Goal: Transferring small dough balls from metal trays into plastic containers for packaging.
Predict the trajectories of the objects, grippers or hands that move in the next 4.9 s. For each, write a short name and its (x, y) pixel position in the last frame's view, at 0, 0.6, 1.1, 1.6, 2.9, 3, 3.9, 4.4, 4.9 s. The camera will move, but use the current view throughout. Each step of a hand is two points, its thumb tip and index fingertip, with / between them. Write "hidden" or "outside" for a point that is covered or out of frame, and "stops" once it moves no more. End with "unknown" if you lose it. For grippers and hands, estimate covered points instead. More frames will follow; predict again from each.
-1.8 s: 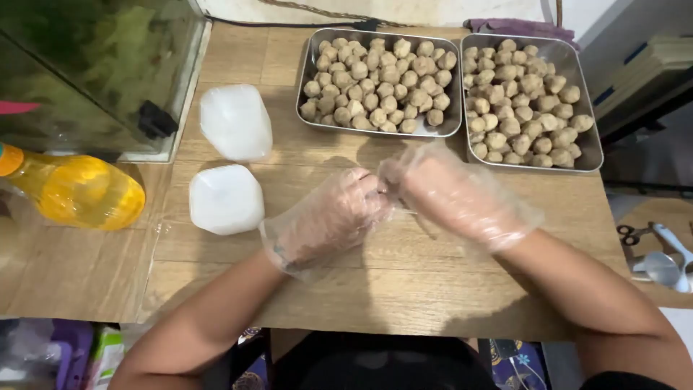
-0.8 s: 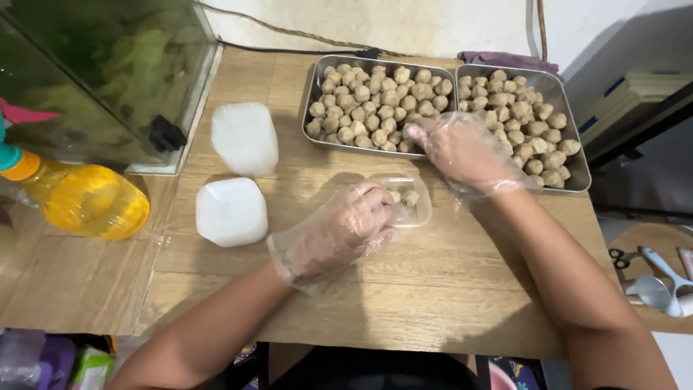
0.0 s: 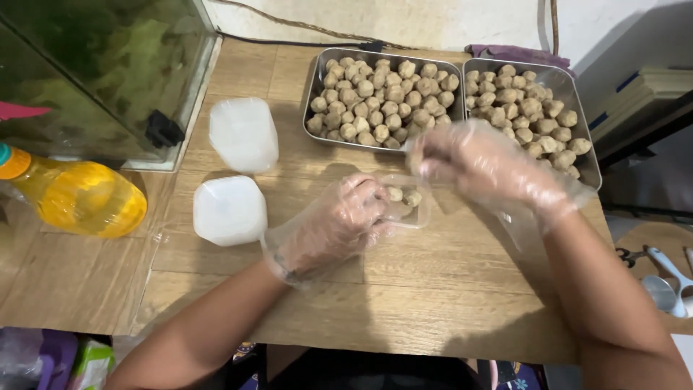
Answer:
clear plastic lid: hidden (229, 208) (229, 208) (238, 208) (405, 198) (406, 198) hidden hidden hidden
pair of dough balls: (417, 161) (399, 209) (402, 212) (402, 212) hidden hidden hidden hidden hidden
left hand: (392, 228)/(380, 219) (383, 221)/(373, 221) (371, 246)/(386, 205) (237, 252)/(248, 164) (388, 209)/(384, 186) (396, 214)/(391, 191) (281, 224)/(275, 206) (234, 217)/(235, 169) (242, 144)/(206, 152)
right hand: (419, 181)/(418, 173) (426, 246)/(417, 220) (428, 228)/(401, 161) (430, 162)/(423, 159) (411, 246)/(383, 175) (409, 246)/(387, 171) (380, 112)/(378, 116) (448, 148)/(441, 142) (465, 161)/(456, 152)

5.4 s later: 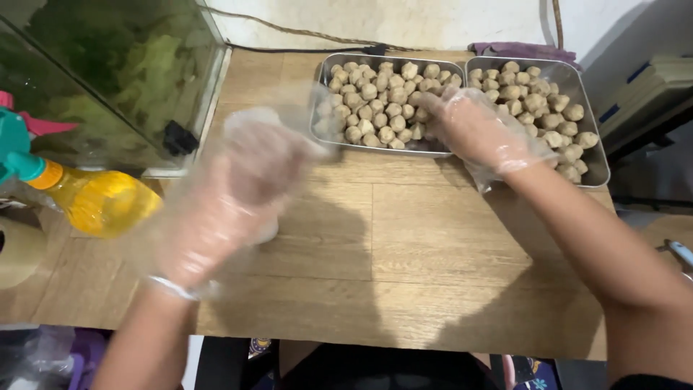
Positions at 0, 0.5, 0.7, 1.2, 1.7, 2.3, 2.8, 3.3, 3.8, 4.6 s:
clear plastic container: (306, 121) (419, 227) (406, 218) (405, 211) (403, 209) (404, 211) (406, 212) stops
pair of dough balls: hidden (422, 110) (435, 101) (400, 210) (408, 224) stops
left hand: (318, 165)/(300, 205) (415, 262)/(406, 259) (396, 249)/(393, 249) (390, 248)/(393, 243) (386, 223)/(421, 220) (404, 239)/(409, 219) (413, 245)/(416, 224) (400, 238)/(394, 228) (410, 245)/(402, 235) (261, 168)/(262, 91)
right hand: (435, 121)/(415, 100) (428, 130)/(429, 127) (420, 143)/(421, 137) (403, 233)/(405, 227) (417, 207)/(440, 242) (401, 145)/(406, 137) (408, 160)/(410, 152) (410, 196)/(398, 174) (395, 149)/(402, 137) (408, 186)/(392, 196)

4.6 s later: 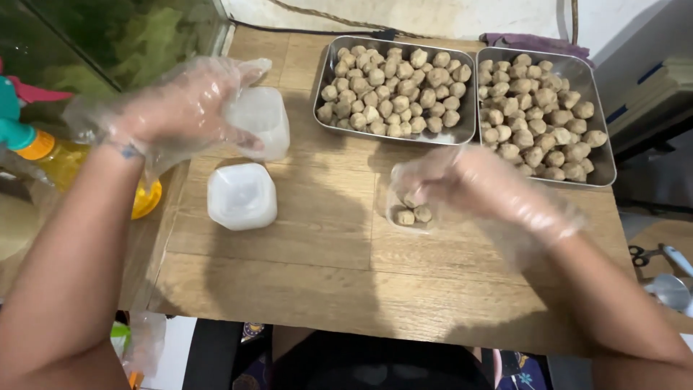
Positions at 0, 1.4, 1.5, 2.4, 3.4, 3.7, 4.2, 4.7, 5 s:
clear plastic lid: (240, 194) (245, 190) (240, 188) (422, 199) hidden hidden hidden hidden hidden
left hand: (262, 149)/(265, 69) (240, 230)/(265, 154) (236, 226)/(257, 151) (383, 189)/(384, 152) (423, 242)/(413, 232) (288, 182)/(296, 166) (245, 237)/(254, 157) (247, 160)/(249, 142) (245, 131)/(238, 132)
right hand: (412, 175)/(394, 184) (434, 173)/(427, 165) (439, 168)/(428, 163) (438, 228)/(430, 161) (333, 137)/(352, 149) (378, 132)/(405, 168) (467, 122)/(455, 118) (451, 113)/(457, 120) (432, 149)/(430, 138)

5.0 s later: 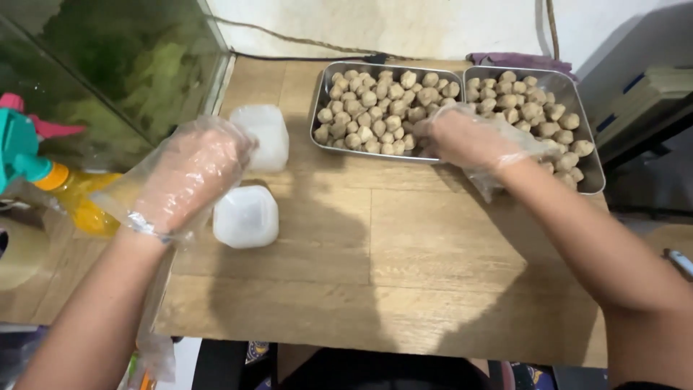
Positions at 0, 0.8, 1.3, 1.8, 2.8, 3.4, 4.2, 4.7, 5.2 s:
clear plastic container: (259, 135) (397, 207) (397, 211) (400, 217) stops
clear plastic lid: (245, 214) (245, 214) (245, 214) (245, 214) (245, 214) (245, 214) (250, 211) (241, 207) (411, 218)
pair of dough balls: hidden (418, 157) (389, 227) (389, 227) (389, 227) (389, 227) (389, 227) (389, 227) hidden
dough ball: hidden hidden hidden hidden hidden (404, 134) (421, 214) (421, 214) hidden
left hand: (249, 151)/(242, 151) (393, 233)/(395, 239) (388, 240)/(402, 240) (406, 252)/(404, 238) (355, 195)/(353, 189) (365, 199)/(360, 192) (251, 252)/(270, 179) (247, 237)/(265, 168) (411, 257)/(400, 183)
right hand: (428, 161)/(426, 150) (425, 169)/(413, 149) (428, 200)/(417, 179) (423, 195)/(413, 177) (434, 195)/(433, 188) (403, 159)/(399, 155) (446, 183)/(437, 198) (447, 183)/(443, 179) (412, 262)/(408, 178)

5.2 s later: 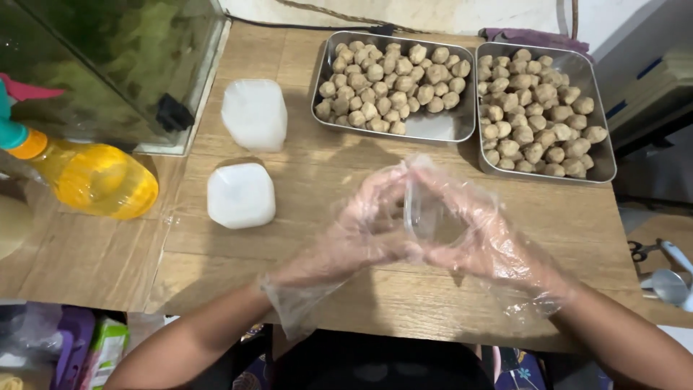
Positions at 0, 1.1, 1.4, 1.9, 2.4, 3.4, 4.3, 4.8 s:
clear plastic container: hidden hidden (247, 115) (247, 115) (252, 115) (412, 190) (399, 180) (397, 184)
clear plastic lid: (420, 208) (544, 289) (544, 289) hidden hidden hidden hidden hidden
left hand: (415, 248)/(404, 168) (445, 234)/(460, 216) (365, 219)/(376, 212) (213, 128)/(211, 145) (206, 99)/(207, 106) (401, 218)/(404, 213) (395, 212)/(385, 199) (403, 216)/(399, 179)
right hand: (414, 251)/(414, 163) (344, 104)/(341, 75) (380, 133)/(349, 119) (478, 152)/(420, 166) (467, 192)/(465, 169) (419, 130)/(424, 121) (421, 136)/(424, 127) (416, 149)/(409, 142)

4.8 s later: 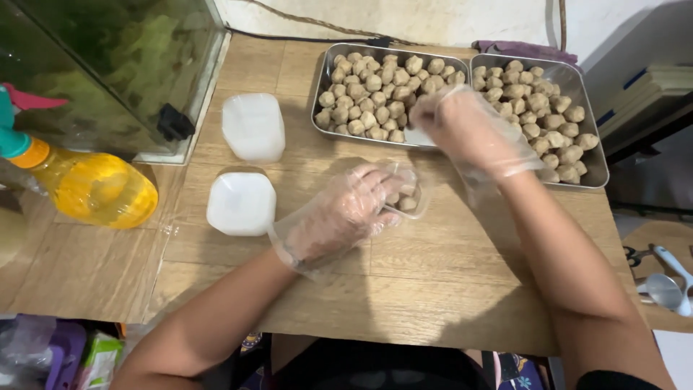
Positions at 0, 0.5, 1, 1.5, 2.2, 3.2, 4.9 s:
clear plastic lid: (241, 202) (241, 202) (241, 202) (241, 202) (249, 202) (408, 187) hidden
dough ball: hidden (419, 113) (411, 186) (420, 187) (420, 187) hidden hidden
dough ball: hidden hidden hidden (400, 128) (402, 183) hidden hidden
left hand: (405, 223)/(401, 187) (405, 224)/(400, 201) (400, 213)/(387, 203) (350, 212)/(353, 171) (243, 231)/(258, 216) (385, 177)/(375, 149) (251, 244)/(261, 160)
right hand: (417, 157)/(410, 151) (406, 132)/(408, 122) (410, 191)/(403, 189) (400, 132)/(394, 128) (411, 139)/(406, 152) (422, 230)/(411, 177) (516, 160)/(459, 167)

